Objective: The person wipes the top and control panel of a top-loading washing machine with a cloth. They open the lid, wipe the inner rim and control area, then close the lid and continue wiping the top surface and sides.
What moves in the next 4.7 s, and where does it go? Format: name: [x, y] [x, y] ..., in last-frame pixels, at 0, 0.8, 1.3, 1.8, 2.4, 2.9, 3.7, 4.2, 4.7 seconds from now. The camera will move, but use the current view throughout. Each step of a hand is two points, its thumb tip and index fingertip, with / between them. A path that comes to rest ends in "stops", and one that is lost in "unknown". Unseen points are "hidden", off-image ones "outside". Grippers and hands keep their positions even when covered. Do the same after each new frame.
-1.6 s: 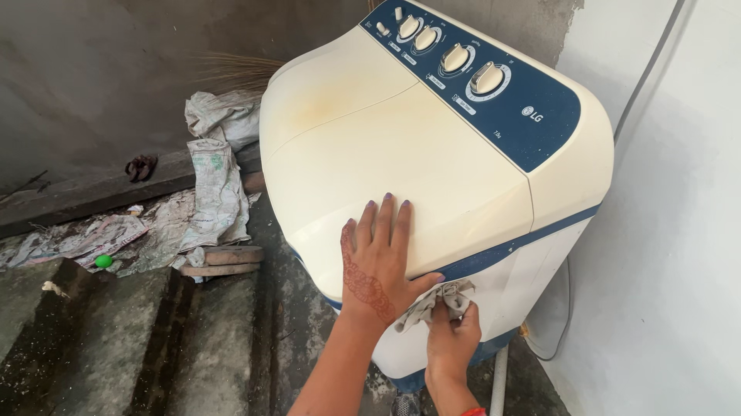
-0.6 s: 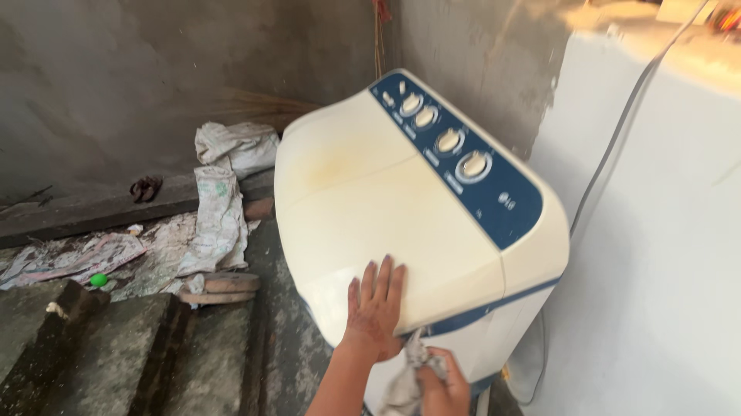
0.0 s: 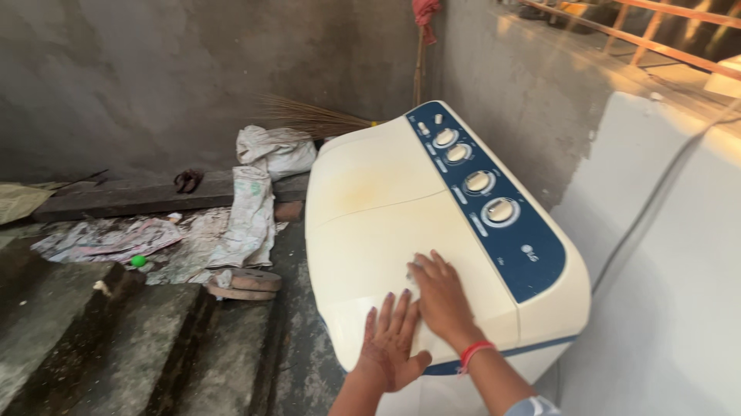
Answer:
grey wiping cloth: [413, 278] [426, 223] [426, 225] [430, 195] [419, 186] [417, 197] [425, 203] [419, 201] [424, 207]
left hand: [428, 358]/[414, 299] [386, 290]/[397, 259] [365, 246]/[373, 226] [357, 196]/[359, 181] [348, 172]/[329, 170] [359, 167]/[347, 163] [369, 147]/[365, 149] [366, 143]/[359, 149] [368, 149]/[356, 155]
right hand: [426, 292]/[412, 266] [433, 239]/[425, 220] [430, 238]/[428, 219] [432, 202]/[435, 187] [418, 195]/[422, 181] [408, 197]/[424, 195] [416, 195]/[425, 206] [412, 194]/[422, 204] [414, 196]/[444, 210]

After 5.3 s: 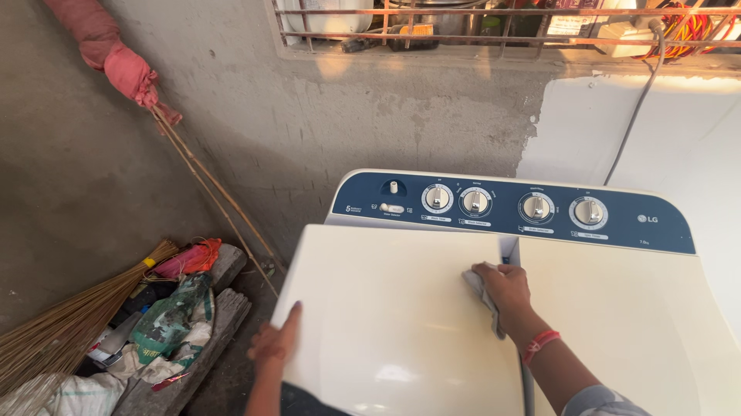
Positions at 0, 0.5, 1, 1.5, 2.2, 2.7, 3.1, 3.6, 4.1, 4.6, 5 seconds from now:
grey wiping cloth: [484, 295] [449, 302] [506, 238] [595, 227] [588, 219] [591, 228] [569, 226] [450, 355] hidden hidden hidden
large cream washing machine lid: [396, 324] [370, 332] [424, 271] [502, 243] [502, 250] [507, 255] [511, 260] [513, 255] [513, 256] [519, 256] [508, 256]
left hand: [299, 306]/[266, 330] [275, 327]/[235, 361] [329, 268]/[310, 285] [408, 238]/[387, 236] [400, 244]/[384, 249] [399, 252]/[386, 250] [399, 260]/[380, 250] [405, 261]/[380, 246] [406, 261]/[387, 257] [410, 260]/[393, 255] [410, 258]/[392, 250]
right hand: [475, 269]/[494, 275] [438, 274]/[462, 275] [503, 213]/[531, 208] [593, 188]/[615, 197] [594, 182]/[599, 191] [590, 194]/[621, 198] [584, 212]/[605, 207] [454, 363]/[452, 343] [456, 412]/outside outside [355, 393]/[355, 387]

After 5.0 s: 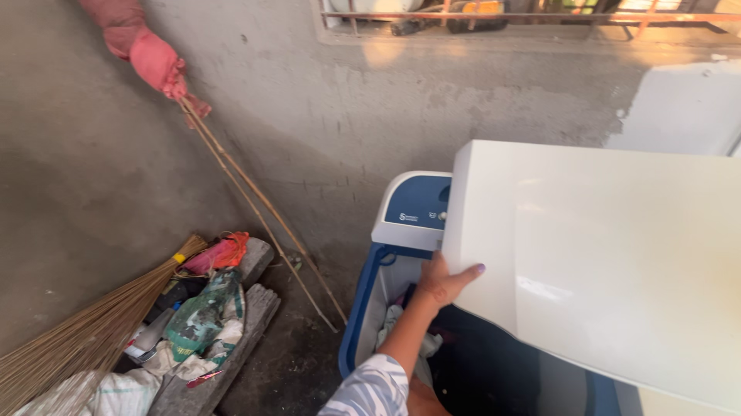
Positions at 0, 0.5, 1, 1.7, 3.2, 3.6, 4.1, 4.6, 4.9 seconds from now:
grey wiping cloth: hidden [351, 359] [427, 373] [464, 250] [384, 260] [368, 267] [353, 315] [354, 323] [365, 294]
large cream washing machine lid: [602, 268] [568, 253] [568, 249] [572, 251] [526, 216] [528, 230] [534, 233] [526, 233] [523, 230]
left hand: [485, 269]/[457, 255] [487, 278]/[450, 263] [487, 277]/[463, 264] [479, 254]/[444, 225] [382, 270]/[376, 261] [375, 290]/[369, 280] [359, 341]/[351, 329] [353, 351]/[348, 338] [362, 309]/[353, 301]
right hand: [408, 399]/[407, 392] [401, 379]/[396, 363] [447, 388]/[425, 361] [478, 231]/[470, 232] [458, 214]/[457, 203] stops

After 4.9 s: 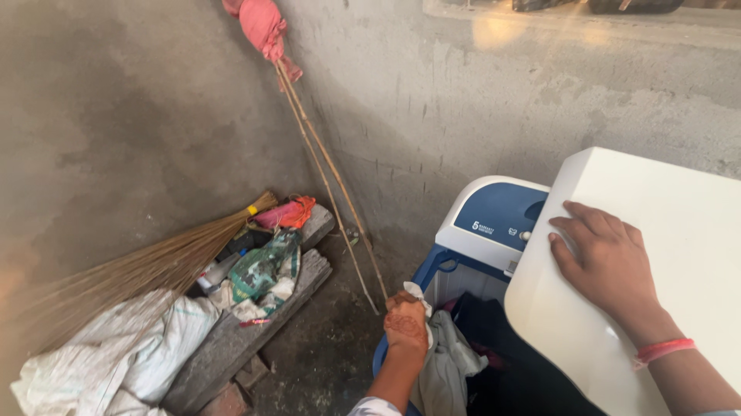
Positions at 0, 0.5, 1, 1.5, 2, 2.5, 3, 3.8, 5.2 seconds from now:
grey wiping cloth: [417, 298] [438, 262] [444, 267] [471, 255] [541, 254] [542, 270] [453, 270] [392, 306] [428, 315]
large cream washing machine lid: [637, 287] [665, 290] [680, 293] [707, 329] [733, 349] [734, 347] [623, 331] [527, 371] [552, 381]
left hand: [410, 314]/[402, 302] [435, 284]/[430, 272] [437, 282]/[425, 250] [467, 249]/[475, 240] [568, 225]/[530, 219] [574, 240]/[545, 250] [487, 239]/[464, 251] [425, 286]/[407, 291] [455, 295]/[432, 296]
right hand: [555, 244]/[554, 226] [555, 247]/[556, 228] [552, 249]/[557, 231] [589, 234]/[581, 229] outside outside outside [656, 369]/outside [594, 402]/[648, 388]

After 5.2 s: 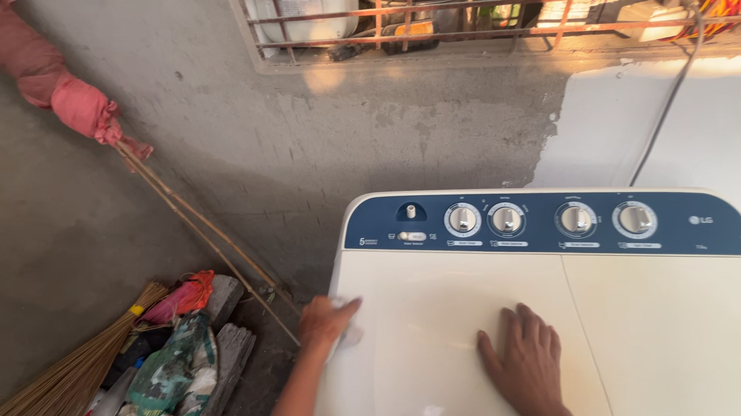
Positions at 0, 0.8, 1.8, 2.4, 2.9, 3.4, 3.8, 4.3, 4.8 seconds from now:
grey wiping cloth: [346, 329] [456, 242] [430, 190] [448, 173] [421, 168] [436, 193] [466, 235] [418, 230] [414, 237]
large cream washing machine lid: [457, 337] [449, 313] stops
left hand: [361, 301]/[344, 312] [388, 262]/[372, 259] [374, 251]/[358, 235] [395, 188]/[393, 190] [409, 195]/[397, 175] [390, 190]/[390, 174] [398, 185]/[384, 163] [375, 178]/[360, 152] [383, 176]/[366, 155]
right hand: [483, 337]/[511, 309] [472, 267]/[472, 250] [452, 204]/[442, 180] [466, 127]/[458, 150] [417, 144]/[419, 139] [434, 181]/[453, 177] [426, 192]/[441, 210] [380, 201]/[391, 205] [381, 207]/[387, 205]

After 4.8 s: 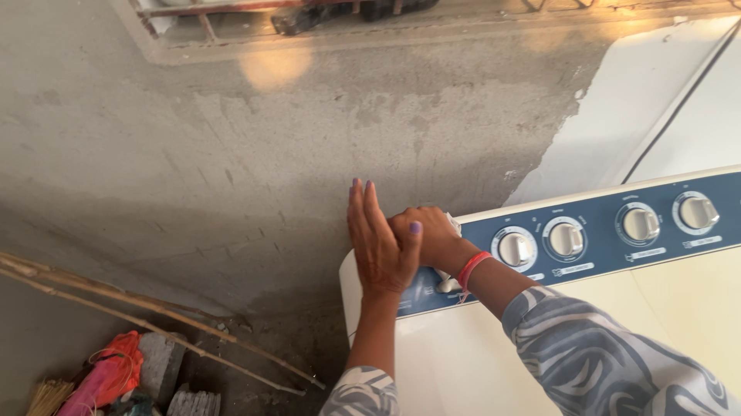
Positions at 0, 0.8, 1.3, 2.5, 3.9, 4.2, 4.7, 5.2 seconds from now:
grey wiping cloth: [447, 277] [599, 232] [687, 209] outside outside outside outside outside
left hand: [416, 220]/[370, 183] [483, 196]/[461, 237] [636, 185]/[595, 202] outside outside outside stops
right hand: [392, 244]/[396, 238] [562, 193]/[573, 208] [664, 175]/[670, 194] outside outside outside outside outside

